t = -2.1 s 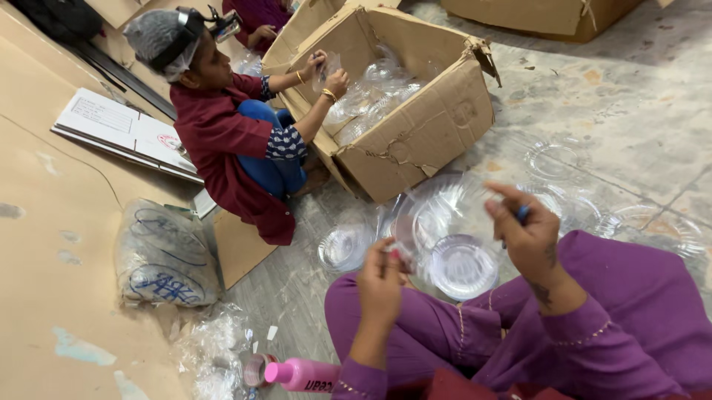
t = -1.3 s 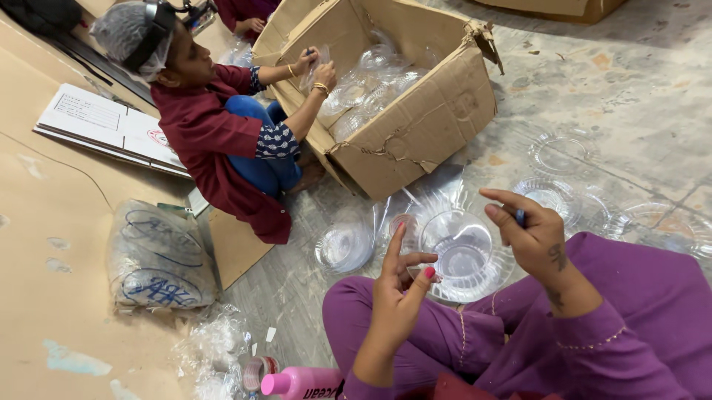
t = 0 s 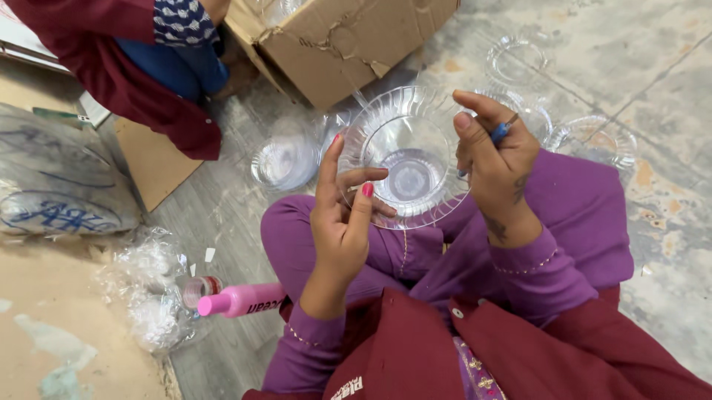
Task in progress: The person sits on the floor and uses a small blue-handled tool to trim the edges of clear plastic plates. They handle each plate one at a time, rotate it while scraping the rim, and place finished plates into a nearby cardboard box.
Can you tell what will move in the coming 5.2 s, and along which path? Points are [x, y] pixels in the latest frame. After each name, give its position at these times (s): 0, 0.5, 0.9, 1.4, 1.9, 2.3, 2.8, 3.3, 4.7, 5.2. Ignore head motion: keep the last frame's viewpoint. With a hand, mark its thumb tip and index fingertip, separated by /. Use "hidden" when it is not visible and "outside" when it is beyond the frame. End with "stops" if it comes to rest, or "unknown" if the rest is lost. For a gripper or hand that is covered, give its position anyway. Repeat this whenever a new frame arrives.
blue-handled trimming tool: [497, 133] [517, 136] [435, 180] [403, 201] [448, 159] [454, 166] [462, 150] [525, 220] [473, 158] [463, 139]
clear plastic plate: [407, 158] [406, 138] [331, 109] [299, 115] [457, 92] [497, 123] hidden hidden hidden hidden
clear plastic plate: hidden hidden hidden hidden [410, 181] [410, 181] [412, 162] [434, 206] [486, 126] hidden
left hand: [363, 189]/[334, 142] [376, 186]/[325, 146] [339, 173]/[269, 154] [326, 171]/[254, 163] [403, 180]/[371, 156] [388, 184]/[374, 174] [373, 149]/[372, 135] [346, 200]/[353, 173] [441, 280]/[446, 257] [392, 180]/[369, 166]
right hand: [462, 119]/[463, 99] [485, 126]/[478, 90] [404, 181]/[422, 109] [372, 204]/[384, 137] [460, 114]/[460, 119] [482, 119]/[476, 126] [440, 129]/[445, 131] [487, 196]/[496, 158] [504, 107]/[502, 116] [436, 138]/[456, 122]

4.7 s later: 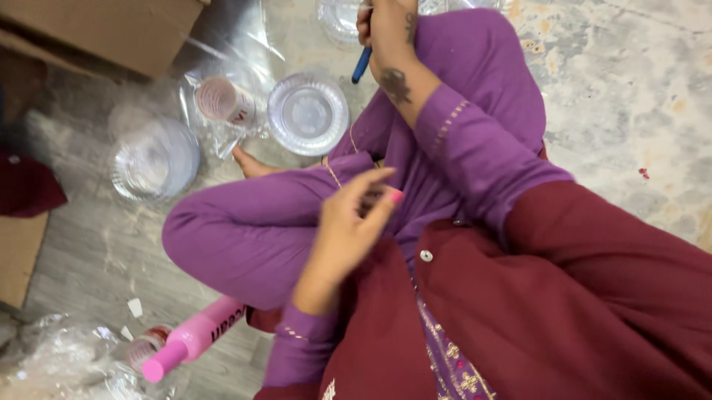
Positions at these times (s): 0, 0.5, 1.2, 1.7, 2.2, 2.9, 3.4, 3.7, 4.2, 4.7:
blue-handled trimming tool: [365, 56] [344, 39] [334, 65] [332, 22] outside [336, 12] [335, 9] [338, 4] outside outside
clear plastic plate: [307, 113] [307, 113] [308, 98] [311, 80] [320, 12] [278, 43] [320, 80] [311, 74] [314, 72] [317, 74]
left hand: [394, 198]/[387, 172] [292, 121]/[259, 117] [291, 90]/[270, 77] [266, 63]/[264, 66] [267, 46]/[251, 28] [227, 44]/[216, 12] [269, 46]/[270, 21] [258, 40]/[260, 33] [254, 41]/[256, 34] [259, 45]/[258, 40]
right hand: outside [316, 49]/[328, 21] [326, 84]/[340, 67] [308, 34]/[330, 32] outside [310, 20]/outside [318, 34]/[296, 20] [318, 26]/[300, 12] outside/[321, 0] outside/[319, 6]

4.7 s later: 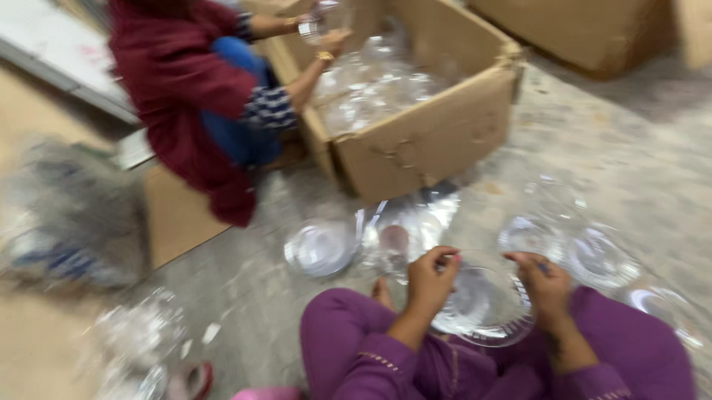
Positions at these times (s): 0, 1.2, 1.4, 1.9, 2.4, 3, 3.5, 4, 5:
blue-handled trimming tool: [542, 268] [568, 280] [576, 285] [571, 283] [521, 276] [511, 296] [502, 310] [509, 315] [508, 298]
clear plastic plate: [487, 302] [512, 251] [521, 252] [523, 239] [469, 227] [468, 339] [455, 337] [454, 333] [454, 310]
left hand: [456, 258]/[455, 252] [495, 296]/[452, 237] [509, 311]/[461, 245] [519, 313]/[465, 252] [444, 253]/[424, 233] [467, 288]/[471, 280] [467, 289]/[468, 284] [462, 283]/[463, 279] [443, 266]/[443, 264]
right hand: [520, 257]/[510, 256] [550, 258]/[556, 243] [564, 260]/[574, 247] [558, 258]/[579, 246] [497, 268]/[521, 234] [509, 291]/[500, 304] [536, 376]/[514, 326] [533, 370]/[523, 331] [505, 348]/[515, 315]

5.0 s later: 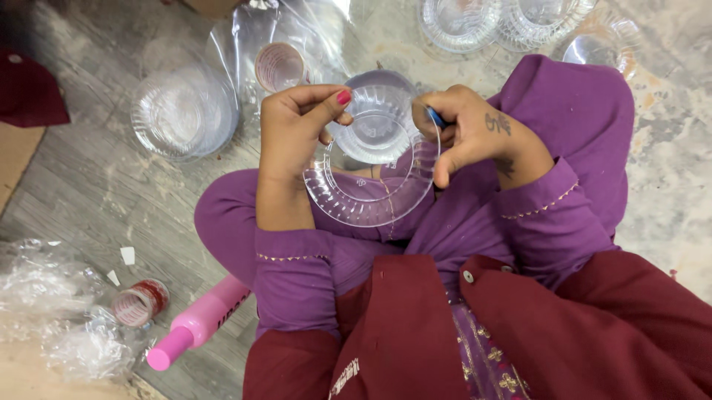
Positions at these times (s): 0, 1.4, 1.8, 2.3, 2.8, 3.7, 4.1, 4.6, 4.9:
blue-handled trimming tool: [435, 117] [428, 99] [422, 100] [453, 86] [441, 87] [448, 52] [474, 48] [451, 95] [444, 117]
clear plastic plate: [372, 156] [364, 109] [369, 101] [436, 23] hidden hidden hidden hidden hidden
clear plastic plate: [376, 116] [376, 116] [376, 116] [376, 116] [378, 124] [395, 88] [395, 79] [397, 163] [394, 172]
left hand: [343, 98]/[344, 93] [314, 75]/[313, 72] [308, 72]/[306, 69] [348, 67]/[324, 65] [333, 95]/[328, 97] [328, 50]/[327, 31] [338, 51]/[320, 21] [383, 125]/[392, 90] [386, 134]/[398, 97]
right hand: [438, 185]/[446, 133] [416, 132]/[429, 107] [401, 133]/[427, 105] [442, 48]/[438, 56] [411, 72]/[426, 60] [422, 48]/[418, 42] [456, 31]/[451, 17] [467, 71]/[428, 105] [484, 162]/[440, 132]

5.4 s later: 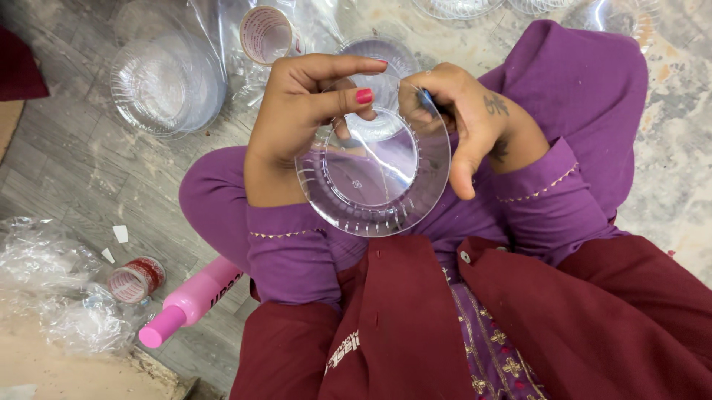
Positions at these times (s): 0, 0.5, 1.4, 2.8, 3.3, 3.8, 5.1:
blue-handled trimming tool: [427, 102] [425, 100] [428, 108] outside outside outside outside
clear plastic plate: [373, 159] [363, 151] [354, 152] [348, 73] [403, 9] outside hidden
clear plastic plate: [610, 18] [610, 18] [610, 18] hidden hidden outside hidden
left hand: [365, 96]/[374, 67] [359, 87]/[365, 59] [343, 82]/[349, 57] [291, 47]/[283, 27] unknown
right hand: [473, 193]/[437, 117] [449, 173]/[434, 114] [430, 156]/[433, 120] outside [592, 19]/outside outside outside

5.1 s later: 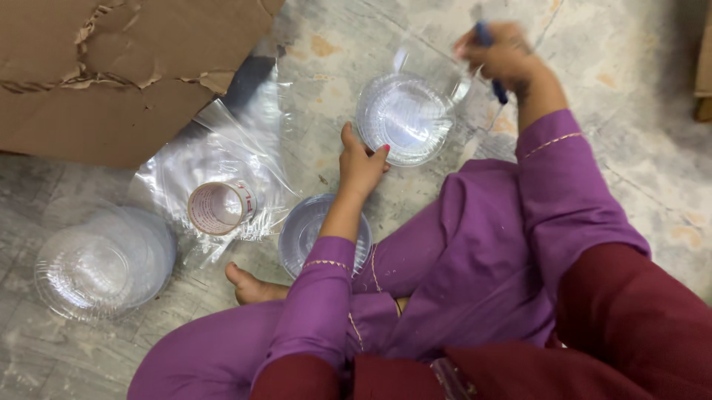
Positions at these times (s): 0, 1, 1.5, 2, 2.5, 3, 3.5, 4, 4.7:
blue-handled trimming tool: [491, 61] [398, 168] [353, 219] [356, 188] [357, 167] [357, 193] [361, 178] [375, 169] [383, 161]
clear plastic plate: [323, 237] [323, 237] [323, 237] [323, 237] [323, 237] [323, 237] [323, 237] [345, 246] [366, 228]
left hand: [384, 150]/[347, 124] [338, 235]/[292, 200] [356, 245]/[293, 204] [363, 227]/[311, 190] [366, 222]/[329, 187] [328, 212]/[300, 192] [315, 204]/[313, 200] [318, 193]/[316, 193] [333, 203]/[331, 188]
right hand: [453, 48]/[453, 43] [340, 226]/[345, 195] [346, 230]/[349, 198] [349, 204]/[357, 186] [344, 188]/[344, 169] [350, 214]/[357, 189] [349, 201]/[357, 179] [350, 188]/[363, 178] [356, 176]/[369, 173]

